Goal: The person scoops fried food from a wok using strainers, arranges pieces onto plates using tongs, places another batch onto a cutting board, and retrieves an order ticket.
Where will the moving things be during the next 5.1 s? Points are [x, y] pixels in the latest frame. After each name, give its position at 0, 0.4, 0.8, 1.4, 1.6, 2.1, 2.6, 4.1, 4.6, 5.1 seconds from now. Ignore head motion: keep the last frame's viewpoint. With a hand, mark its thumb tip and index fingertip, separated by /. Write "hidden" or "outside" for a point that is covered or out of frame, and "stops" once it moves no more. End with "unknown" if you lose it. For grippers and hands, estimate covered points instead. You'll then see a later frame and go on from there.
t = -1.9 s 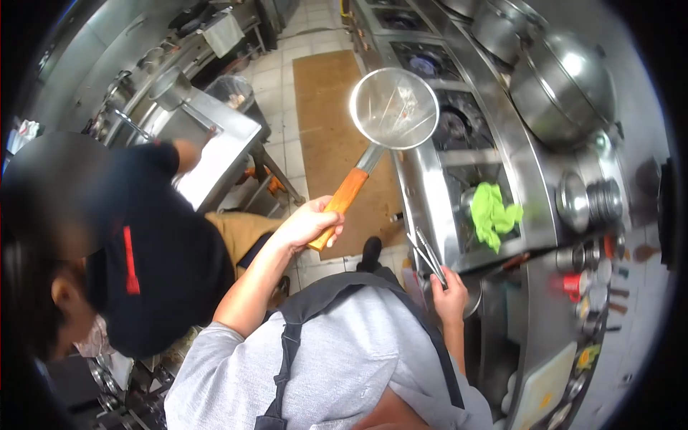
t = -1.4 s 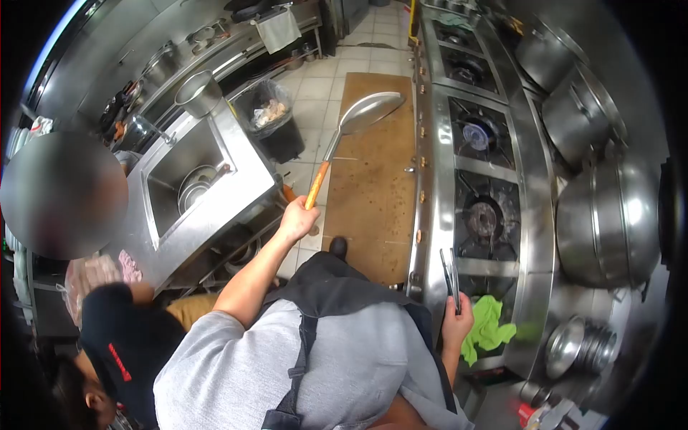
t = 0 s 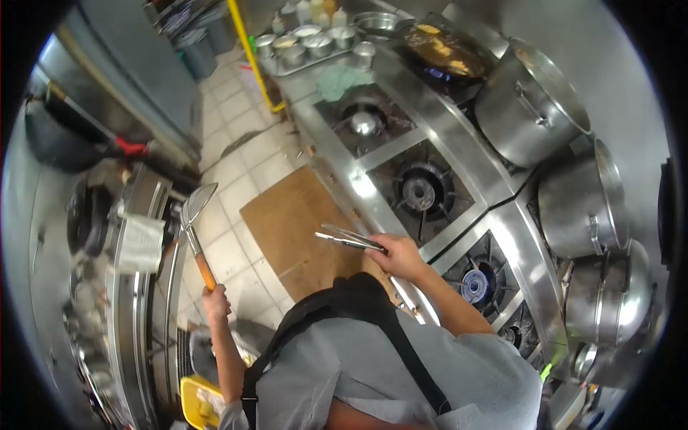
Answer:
mesh strainer with light wooden handle: [193, 215] [231, 77] [295, 20] outside outside outside outside [378, 22] stops
metal tongs: [350, 239] [335, 177] [320, 149] [347, 97] [330, 78] [321, 72] stops
mesh skimmer with dark brown handle: hidden [379, 33] [379, 33] [379, 33] [379, 33] [379, 33] [383, 28] [447, 46] [429, 37] [437, 23]
batch of golden fried food pieces: [441, 48] [441, 48] [441, 48] [441, 48] [441, 48] [441, 48] [441, 48] [441, 48] [424, 40] [415, 23]
left hand: [221, 284]/[219, 286] [211, 152]/[209, 151] [246, 63]/[246, 64] [290, 9]/[295, 13] [298, 0]/[302, 4] outside outside outside outside outside
right hand: [370, 249]/[370, 238] [347, 187]/[354, 181] [321, 154]/[333, 156] [342, 99]/[351, 103] [325, 79]/[335, 80] [360, 33]/[362, 45] [352, 18]/[354, 22] [397, 35]/[407, 42] [389, 24]/[397, 30] [388, 16]/[403, 22]

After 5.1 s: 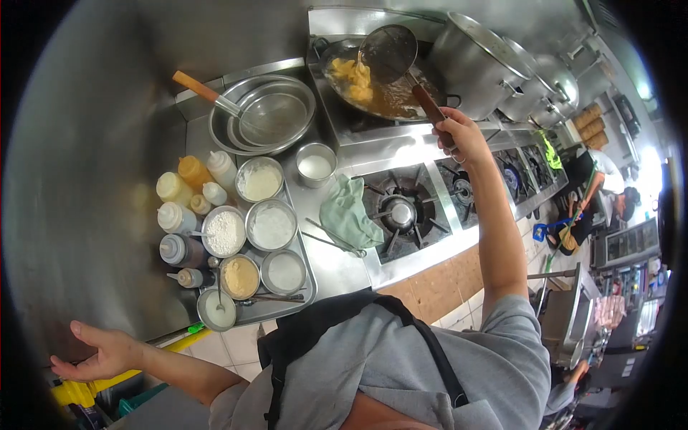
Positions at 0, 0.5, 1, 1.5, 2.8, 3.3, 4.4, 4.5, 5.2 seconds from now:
mesh skimmer with dark brown handle: [396, 62] [440, 57] [394, 80] [380, 71] [408, 89] [422, 77] [430, 75] [436, 66] [412, 83]
batch of golden fried food pieces: [353, 77] [355, 77] [355, 77] [363, 73] [383, 74] stops
left hand: [67, 312]/[53, 351] [69, 318]/[56, 330] stops
right hand: [440, 121]/[436, 109] [464, 117]/[467, 102] [432, 126]/[429, 117] [423, 119]/[416, 112] [451, 131]/[443, 125] [473, 138]/[465, 128] [482, 139]/[473, 128] [474, 125]/[467, 116] [448, 123]/[442, 119]

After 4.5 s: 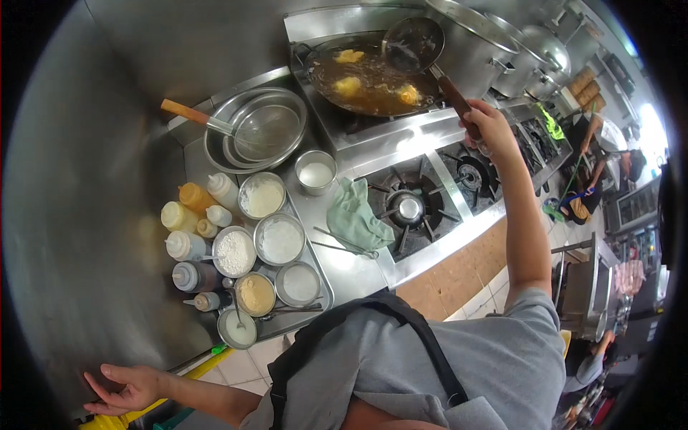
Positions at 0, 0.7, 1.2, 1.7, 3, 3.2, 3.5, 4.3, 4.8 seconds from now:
mesh skimmer with dark brown handle: [420, 55] [401, 75] [404, 48] [370, 46] [408, 29] [433, 51] [438, 80] [430, 70] [475, 101]
left hand: [95, 362]/[84, 371] [94, 361]/[84, 371] [95, 365]/[85, 374] [98, 362]/[85, 368] [95, 364]/[84, 370] [96, 366]/[85, 371] [96, 365]/[85, 372] [101, 378]/[91, 380] [139, 389]/[114, 386]
right hand: [468, 111]/[460, 102] [442, 112]/[436, 109] [448, 94]/[440, 87] [386, 93]/[383, 91] [440, 94]/[434, 94] [456, 116]/[453, 116] [460, 152]/[458, 149] [461, 140]/[456, 140] [502, 182]/[492, 171]

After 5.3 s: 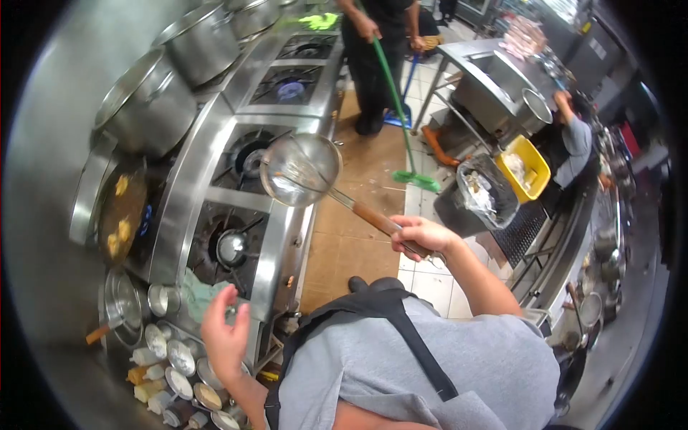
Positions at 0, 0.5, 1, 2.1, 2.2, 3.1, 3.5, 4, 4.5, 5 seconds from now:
mesh skimmer with dark brown handle: [315, 180] [496, 203] [542, 158] [463, 195] [450, 200] [89, 164] [99, 179] [111, 227] [107, 241] [104, 235]
batch of golden fried food pieces: [119, 228] [119, 228] [119, 228] [119, 228] [119, 228] [119, 228] [119, 228] [119, 228] [109, 238] [103, 235]
left hand: [240, 306]/[226, 287] [319, 291]/[312, 280] [323, 288]/[321, 285] [343, 285]/[337, 282] [345, 282]/[339, 279] [224, 345]/[232, 318] [192, 359]/[196, 328] [179, 344]/[188, 317] [187, 351]/[191, 324] [195, 355]/[199, 325]
right hand: [399, 235]/[386, 223] [491, 245]/[492, 243] [532, 200]/[542, 189] [476, 217]/[475, 222] [470, 220]/[471, 226] [153, 179]/[160, 176] [131, 165]/[134, 157] [123, 201]/[132, 191] [126, 233]/[134, 228] [131, 231]/[135, 223]

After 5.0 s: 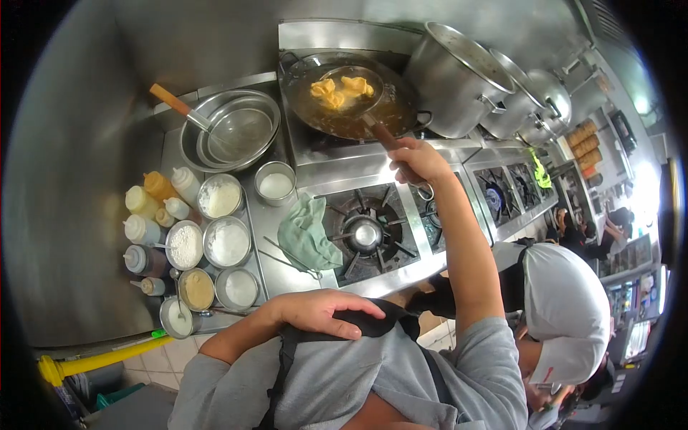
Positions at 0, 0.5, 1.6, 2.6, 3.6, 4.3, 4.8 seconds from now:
mesh skimmer with dark brown handle: [356, 100] [375, 89] [367, 112] [374, 101] [386, 102] [394, 106] [386, 103]
batch of golden fried food pieces: [340, 90] [340, 96] [352, 102] [358, 83] [356, 58] [354, 56] [347, 64]
left hand: [358, 336]/[380, 314] [357, 309]/[366, 291] [361, 306]/[368, 292] [357, 186]/[354, 178] [355, 108]/[373, 117] [361, 112]/[377, 120] [346, 121]/[364, 126]
right hand: [392, 151]/[390, 146] [407, 153]/[409, 138] [403, 155]/[401, 158] [402, 150]/[395, 152] [401, 303]/[405, 303] [394, 285]/[393, 284] [384, 310]/[389, 309]

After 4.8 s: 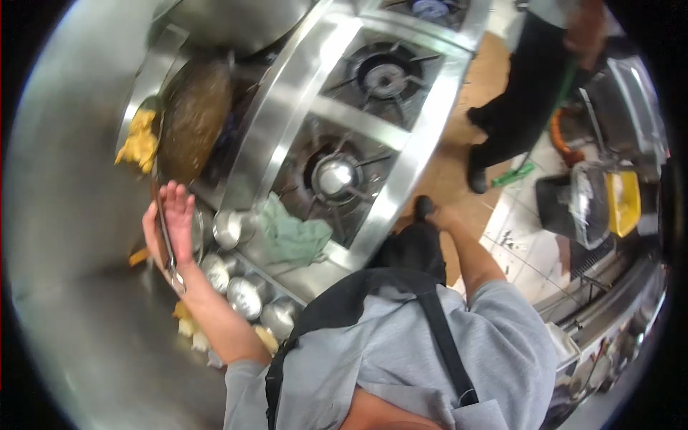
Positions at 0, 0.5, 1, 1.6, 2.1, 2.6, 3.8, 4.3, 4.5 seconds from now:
mesh skimmer with dark brown handle: [153, 150] [159, 153] [159, 154] [206, 136] [504, 92] [571, 32] hidden hidden hidden
batch of golden fried food pieces: [139, 141] [143, 146] [142, 149] [186, 122] [503, 63] [570, 17] hidden hidden hidden
left hand: [152, 206]/[163, 187] [170, 216]/[180, 200] [174, 226]/[184, 205] [232, 257]/[245, 232] [469, 228]/[474, 210] [570, 80]/[568, 81] outside outside outside
right hand: [426, 215]/[434, 208] [476, 233]/[482, 235] [489, 181]/[490, 179] [521, 201]/[523, 200] [520, 225]/[522, 220] [566, 141]/[561, 141] unknown

